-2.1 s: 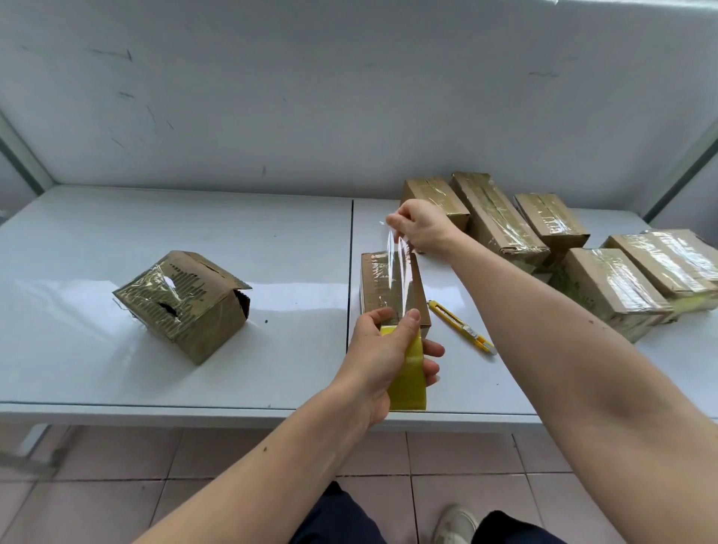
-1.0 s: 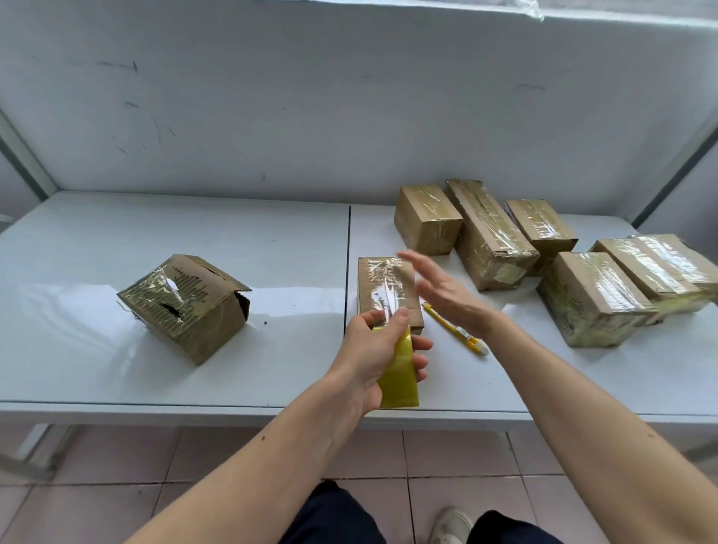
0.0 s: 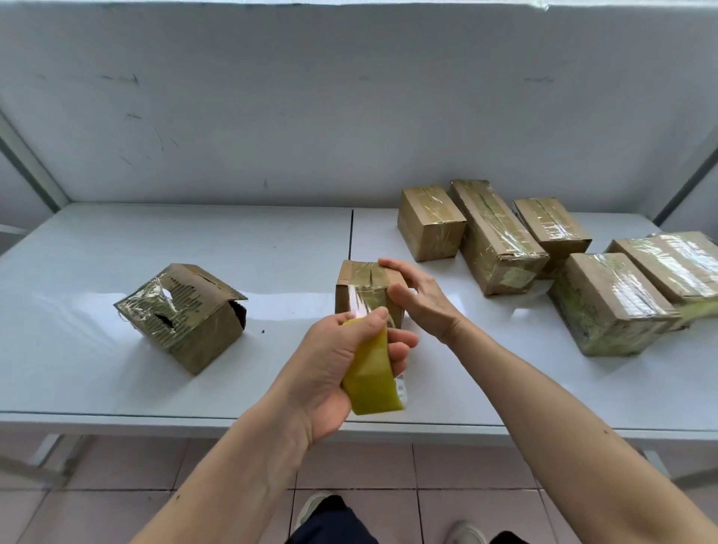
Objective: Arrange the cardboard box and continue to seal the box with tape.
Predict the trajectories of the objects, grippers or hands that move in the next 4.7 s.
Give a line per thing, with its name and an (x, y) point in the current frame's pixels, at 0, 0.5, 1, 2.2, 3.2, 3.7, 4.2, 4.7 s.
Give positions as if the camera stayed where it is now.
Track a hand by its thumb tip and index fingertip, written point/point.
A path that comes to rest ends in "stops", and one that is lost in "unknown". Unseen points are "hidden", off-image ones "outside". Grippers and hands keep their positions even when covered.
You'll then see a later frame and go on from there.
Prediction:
small narrow cardboard box: (369, 292) (362, 286) (368, 256) (373, 254) (372, 286) (377, 300) (370, 304) (380, 295)
yellow tape roll: (372, 368) (362, 385) (366, 332) (360, 319) (361, 368) (368, 370) stops
left hand: (390, 310)/(398, 316) (387, 324)/(384, 346) (398, 286)/(394, 294) (371, 302)/(366, 276) (382, 318)/(383, 334) (389, 331)/(391, 339) (394, 327)/(379, 327) (398, 348)/(373, 327)
right hand: (384, 282)/(376, 264) (381, 246)/(377, 281) (388, 219)/(379, 215) (379, 258)/(394, 226) (396, 235)/(384, 278) (360, 248)/(385, 246) (352, 254)/(367, 252) (375, 266)/(379, 251)

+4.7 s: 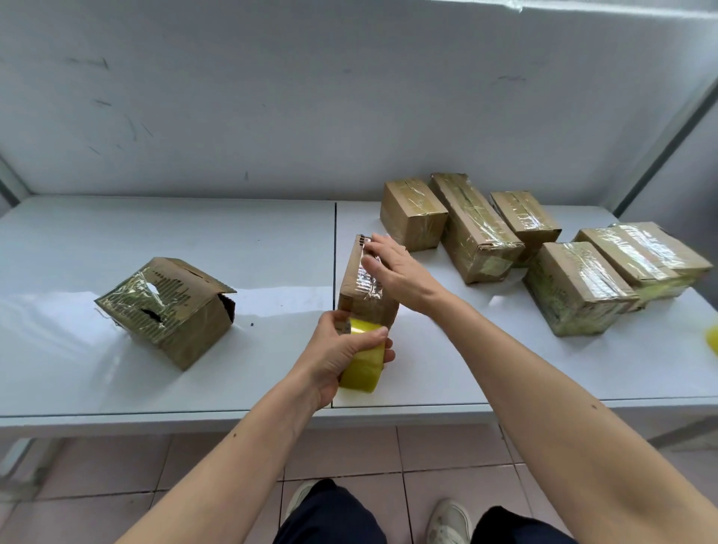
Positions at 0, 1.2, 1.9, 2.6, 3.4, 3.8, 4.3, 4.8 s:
small narrow cardboard box: (369, 285) (365, 264) (371, 262) (379, 261) (379, 261) (379, 261) (383, 260) (385, 265)
yellow tape roll: (362, 357) (359, 371) (371, 339) (364, 342) (365, 342) (363, 343) (357, 338) (293, 279)
yellow utility knife: (432, 310) (432, 310) (432, 310) (432, 310) (413, 295) (422, 320) (388, 257) (442, 256)
left hand: (390, 335)/(364, 316) (379, 327)/(377, 315) (395, 297)/(381, 273) (389, 311)/(376, 299) (392, 308)/(378, 303) (389, 312)/(379, 306) (383, 306)/(376, 302) (325, 235)/(306, 244)
right hand: (363, 257)/(366, 242) (387, 230)/(380, 263) (352, 225)/(384, 217) (426, 255)/(432, 261) (416, 285)/(424, 292) (431, 315)/(435, 324) (368, 267)/(385, 233) (419, 259)/(430, 253)

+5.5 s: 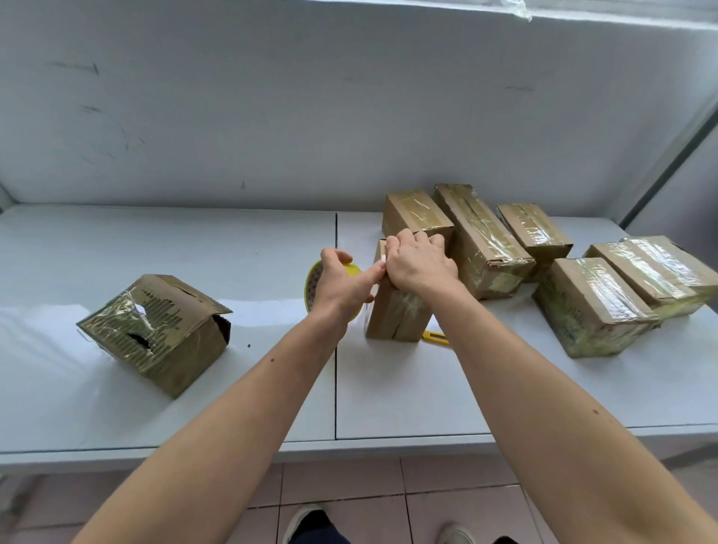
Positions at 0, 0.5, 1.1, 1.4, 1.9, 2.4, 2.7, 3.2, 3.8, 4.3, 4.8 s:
small narrow cardboard box: (402, 295) (397, 293) (378, 324) (383, 335) (381, 334) (390, 322) (395, 336) (387, 343) (386, 331) (379, 337) (385, 335)
yellow tape roll: (330, 289) (322, 296) (328, 312) (331, 319) (334, 321) (325, 316) (342, 327) (343, 330) (332, 326) (331, 332) (332, 335)
left hand: (385, 256)/(350, 255) (381, 257)/(345, 261) (361, 279)/(329, 272) (359, 292)/(331, 284) (364, 293)/(332, 284) (351, 262)/(328, 272) (367, 292)/(344, 286) (370, 290)/(341, 291) (361, 297)/(326, 288) (360, 311)/(326, 297) (360, 305)/(328, 299)
right hand: (398, 234)/(399, 240) (394, 252)/(395, 249) (367, 273)/(368, 283) (371, 273)/(371, 278) (357, 344)/(365, 297) (385, 272)/(388, 294) (384, 268)/(389, 287) (386, 288)/(398, 267) (365, 284)/(373, 295) (373, 285)/(382, 274) (388, 355)/(395, 315)

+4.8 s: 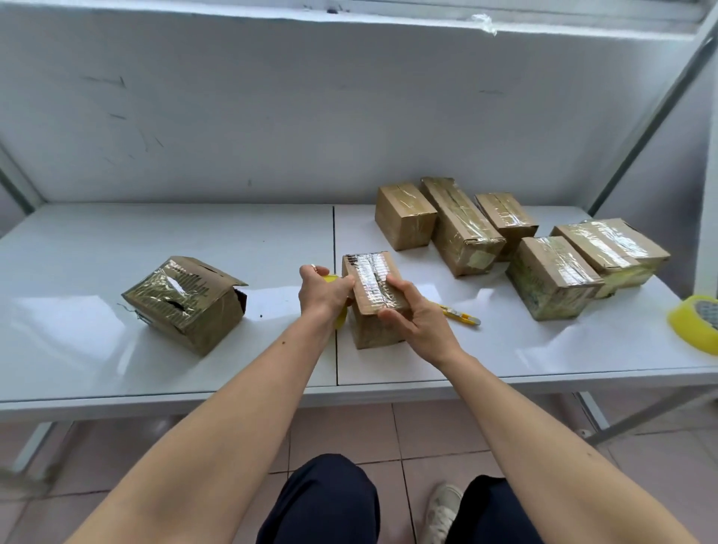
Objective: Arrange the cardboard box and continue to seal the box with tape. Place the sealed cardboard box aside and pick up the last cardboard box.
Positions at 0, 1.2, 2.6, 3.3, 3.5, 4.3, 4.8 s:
small narrow cardboard box: (376, 298) (365, 244) (362, 217) stops
torn printed cardboard box: (187, 304) (187, 304) (183, 305) (352, 292) (373, 297) stops
yellow tape roll: (332, 302) (314, 282) (91, 374) (284, 310) (305, 308) (312, 297) (315, 294)
left hand: (355, 276)/(328, 272) (338, 271)/(313, 255) (164, 306)/(106, 329) (334, 291)/(296, 281) (353, 294)/(318, 282) (350, 267)/(322, 267) (350, 266)/(322, 264)
right hand: (379, 312)/(384, 283) (350, 239)/(387, 214) (214, 272)/(245, 298) (370, 287)/(392, 287) (366, 276)/(400, 263) (367, 271)/(384, 268) (351, 284)/(380, 274)

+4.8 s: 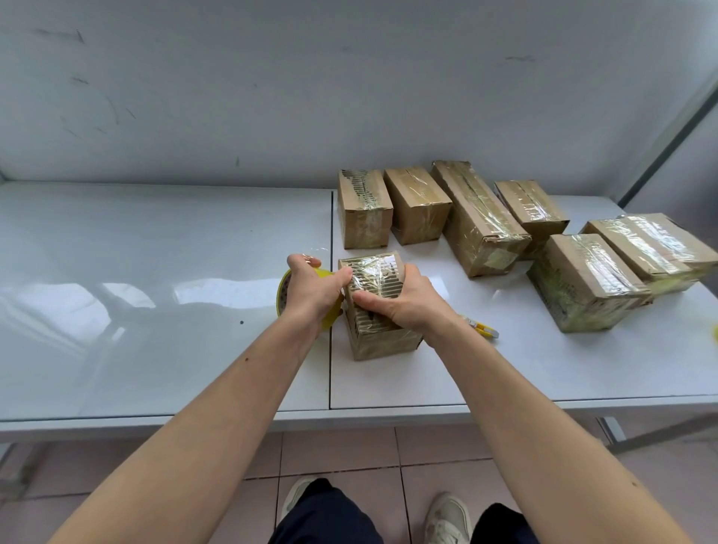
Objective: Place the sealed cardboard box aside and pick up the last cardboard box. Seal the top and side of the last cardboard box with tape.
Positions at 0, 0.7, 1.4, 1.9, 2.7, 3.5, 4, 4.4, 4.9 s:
torn printed cardboard box: (378, 305) (375, 307) (381, 309) (377, 339) (377, 339) (380, 306) (376, 290) (380, 300) (391, 287)
yellow tape roll: (306, 298) (303, 333) (304, 331) (310, 340) (383, 421) (377, 389) (362, 368) (358, 390) (367, 370)
yellow utility knife: (477, 328) (477, 328) (477, 328) (477, 328) (477, 328) (477, 328) (468, 322) (461, 318) (454, 313)
left hand: (348, 266)/(316, 262) (352, 286)/(322, 292) (355, 289)/(327, 289) (325, 291)/(314, 276) (387, 359)/(386, 367) (378, 333)/(388, 352) (386, 335)/(388, 331) (378, 345)/(361, 332) (388, 325)/(375, 315)
right hand: (348, 291)/(383, 275) (374, 278)/(388, 282) (367, 307)/(379, 284) (294, 253)/(303, 267) (371, 224)/(377, 241) (350, 258)/(369, 253) (366, 245)/(367, 231) (363, 268)/(373, 239) (454, 317)/(459, 313)

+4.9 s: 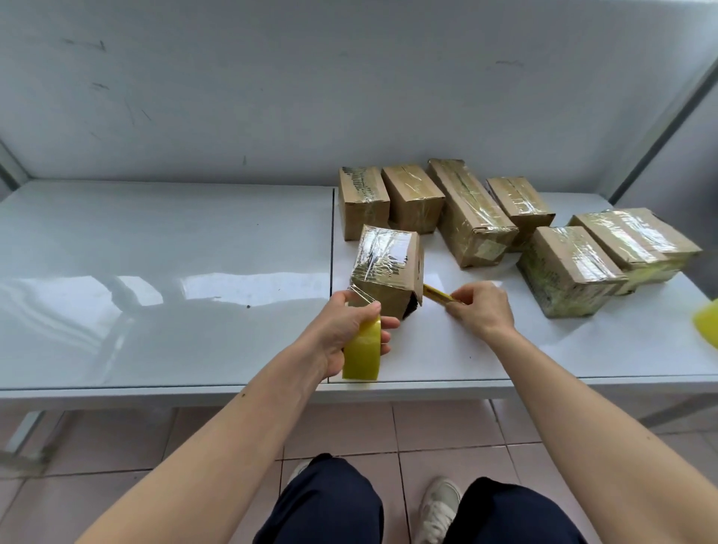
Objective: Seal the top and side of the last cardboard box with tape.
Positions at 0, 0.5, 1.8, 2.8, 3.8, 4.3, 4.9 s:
torn printed cardboard box: (387, 269) (387, 269) (360, 271) stops
yellow tape roll: (362, 347) (361, 355) (372, 375) (311, 285) (315, 278) (317, 278) (296, 281)
yellow utility knife: (443, 297) (408, 312) (373, 248) hidden hidden hidden hidden
left hand: (381, 306)/(370, 297) (382, 327)/(366, 310) (396, 350)/(382, 331) (345, 266)/(306, 251) (340, 254)/(308, 245) (339, 253)/(307, 246) (324, 258)/(298, 239)
right hand: (445, 303)/(451, 300) (414, 307)/(412, 301) (370, 257)/(378, 261) (361, 302)/(360, 254) (344, 212)/(346, 228) (349, 230)/(347, 228) (326, 228)/(335, 220)

